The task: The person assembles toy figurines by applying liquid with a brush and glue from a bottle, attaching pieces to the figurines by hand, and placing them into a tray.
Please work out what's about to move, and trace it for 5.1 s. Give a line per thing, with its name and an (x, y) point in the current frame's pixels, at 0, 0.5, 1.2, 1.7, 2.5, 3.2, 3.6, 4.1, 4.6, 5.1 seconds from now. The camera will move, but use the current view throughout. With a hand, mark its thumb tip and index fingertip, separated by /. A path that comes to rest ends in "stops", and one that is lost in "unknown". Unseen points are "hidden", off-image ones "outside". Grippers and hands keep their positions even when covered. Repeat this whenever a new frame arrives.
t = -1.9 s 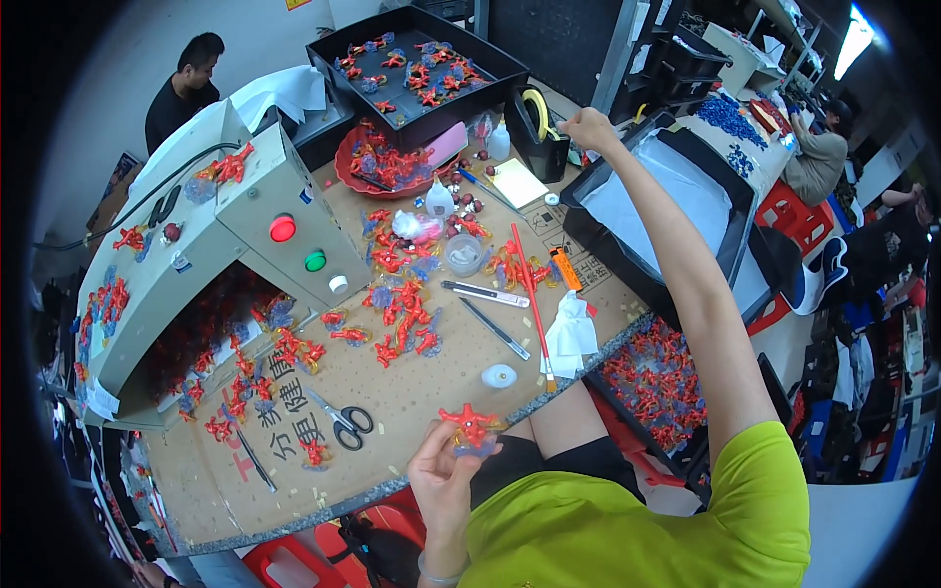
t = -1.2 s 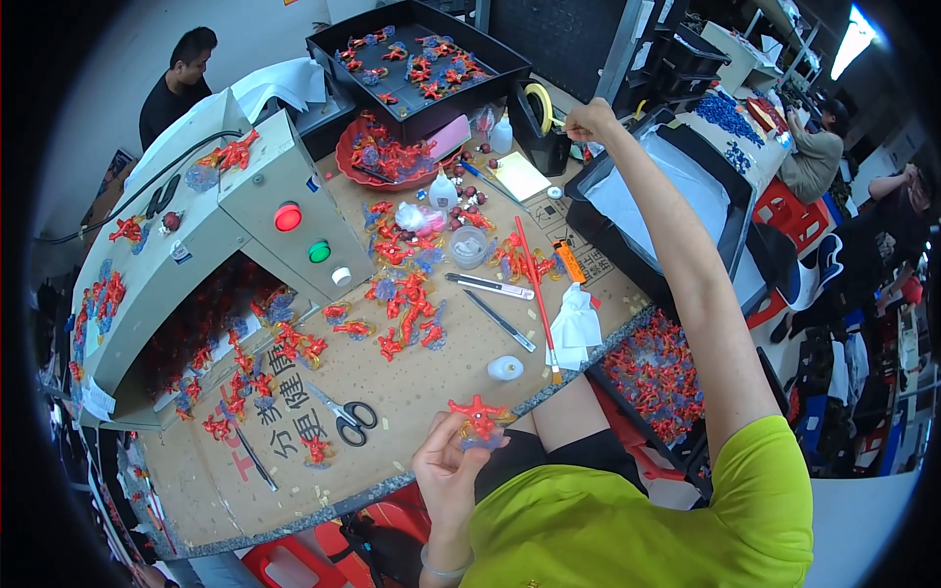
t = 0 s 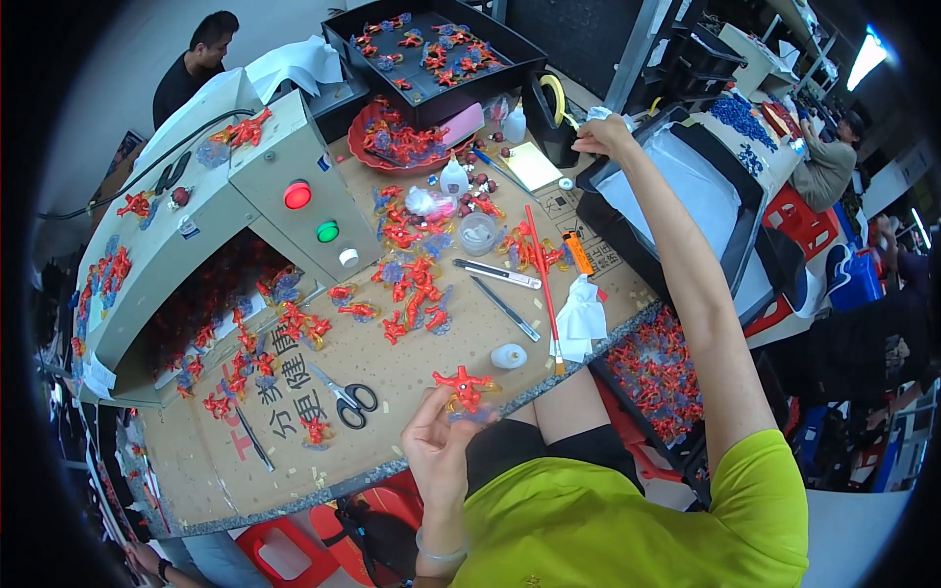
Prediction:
red toy figurine with translucent blue base: (466, 392) (465, 394) (463, 382) (475, 364) (502, 378) (504, 388) (525, 399) (474, 51) hidden hidden
small piece of yellow tape: hidden hidden hidden (574, 219) (514, 375) (511, 387) hidden hidden hidden hidden
left hand: (466, 416)/(450, 380) (463, 419)/(448, 381) (465, 406)/(449, 369) (485, 390)/(464, 357) (521, 405)/(486, 369) (518, 417)/(487, 378) (532, 427)/(504, 379) (504, 415)/(483, 379) (554, 422)/(554, 402) (603, 419)/(601, 403)
right hand: (580, 129)/(582, 136) (578, 127)/(592, 133) (582, 129)/(597, 131) (581, 222)/(572, 233) (517, 382)/(515, 387) (510, 392)/(516, 395) (523, 405)/(520, 393) (508, 35)/(495, 45) (679, 393)/(673, 399) (638, 371)/(637, 362)

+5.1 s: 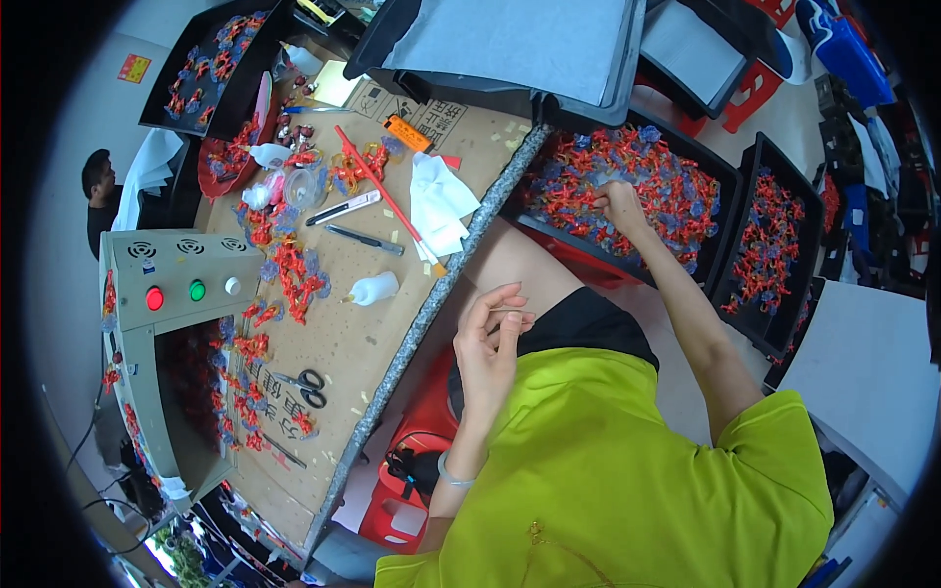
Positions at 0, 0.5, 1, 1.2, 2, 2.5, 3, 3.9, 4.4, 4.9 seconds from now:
red toy figurine with translucent blue base: hidden (641, 204) (486, 326) (438, 339) (434, 339) (434, 339) (441, 339) (420, 344) (419, 347) (428, 347)
red-handled paintbrush: (387, 198) (387, 198) (387, 198) (387, 198) (482, 314) (512, 313) (508, 309) (508, 384) (501, 367) (504, 345)
left hand: (516, 309)/(513, 287) (545, 301)/(542, 276) (500, 345)/(497, 313) (446, 351)/(451, 326) (446, 353)/(435, 327) (447, 351)/(433, 329) (449, 353)/(440, 332) (419, 358)/(426, 332) (422, 361)/(426, 336) (429, 362)/(435, 338)
right hand: (605, 205)/(599, 195) (657, 211)/(655, 202) (502, 286)/(494, 282) (418, 226)/(436, 215) (455, 328)/(450, 320) (453, 339)/(447, 331) (449, 333)/(446, 330) (446, 372)/(444, 353) (438, 370)/(437, 350) (436, 311)/(435, 306)

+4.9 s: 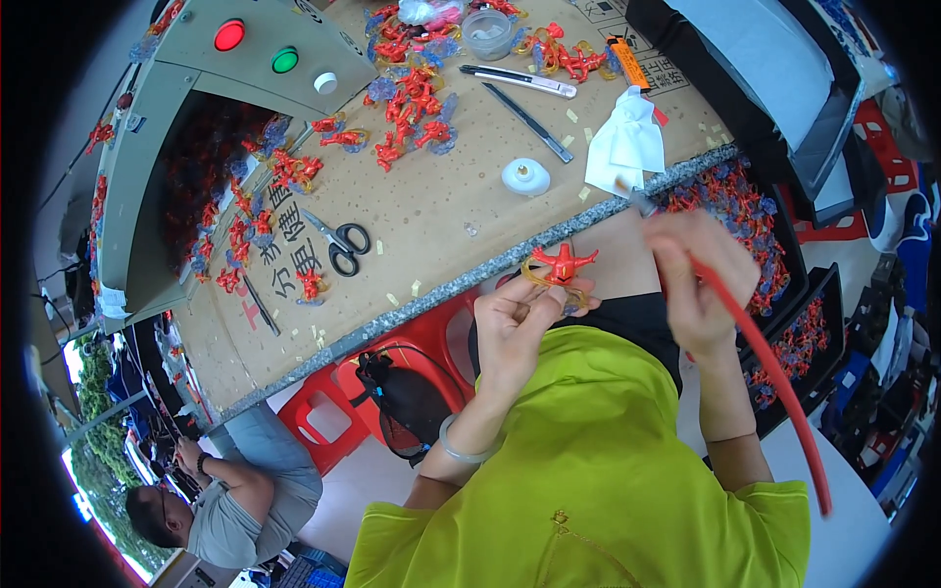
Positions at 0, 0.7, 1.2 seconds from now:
red toy figurine with translucent blue base: (562, 272) (597, 310) (585, 281)
red-handled paintbrush: (743, 323) (678, 274) (751, 258)
left hand: (557, 289)/(573, 266) (564, 294)/(622, 316) (555, 283)/(606, 290)
right hand: (652, 247)/(649, 240) (615, 286)/(630, 272) (701, 253)/(677, 236)

